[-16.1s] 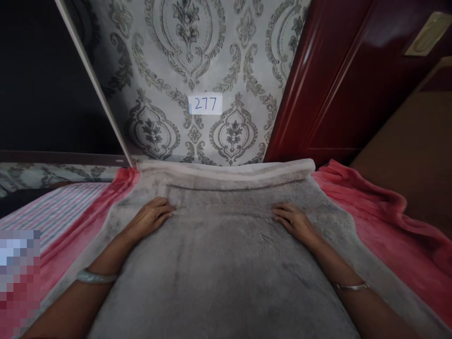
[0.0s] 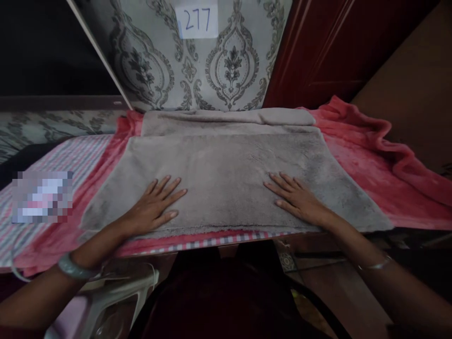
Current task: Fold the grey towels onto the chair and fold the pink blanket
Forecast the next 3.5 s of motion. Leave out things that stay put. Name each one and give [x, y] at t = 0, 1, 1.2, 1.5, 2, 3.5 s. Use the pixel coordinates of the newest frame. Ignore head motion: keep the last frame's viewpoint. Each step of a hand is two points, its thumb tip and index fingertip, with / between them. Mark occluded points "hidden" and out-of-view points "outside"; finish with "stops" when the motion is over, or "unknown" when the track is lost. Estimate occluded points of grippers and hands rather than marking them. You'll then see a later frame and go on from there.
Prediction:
grey towel: [226, 174] [217, 165] [218, 162] [222, 160] [230, 165] [219, 153]
left hand: [175, 211]/[185, 190] [202, 176]/[205, 180] [228, 148]/[229, 150] [249, 131]/[242, 136] [251, 132]/[249, 135] [253, 138]/[249, 128]
right hand: [273, 201]/[264, 184] [270, 170]/[262, 161] [288, 148]/[283, 140] [320, 138]/[315, 134] [321, 136]/[325, 130] [350, 171]/[346, 166]

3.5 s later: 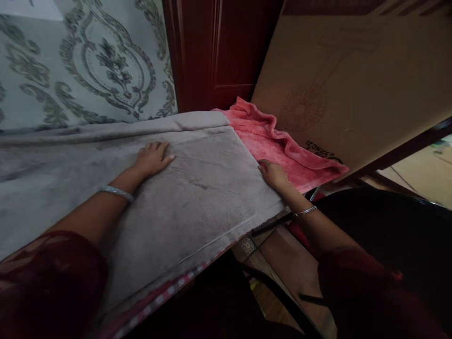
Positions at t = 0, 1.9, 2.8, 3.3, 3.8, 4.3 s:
grey towel: [117, 193] [109, 206] stops
left hand: [173, 155]/[167, 144] outside outside [36, 198]/[27, 185] unknown
right hand: [261, 166]/[259, 162] [219, 194]/[211, 182] [181, 184]/[179, 170] [191, 156]/[193, 146] [216, 147]/[221, 140] [227, 155]/[228, 148]

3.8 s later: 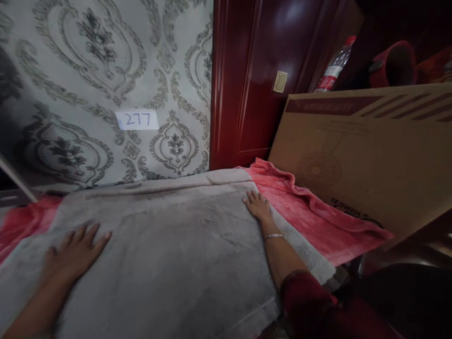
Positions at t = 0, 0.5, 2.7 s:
right hand: [245, 199]/[248, 192] [255, 206]/[255, 199] [213, 222]/[213, 212]

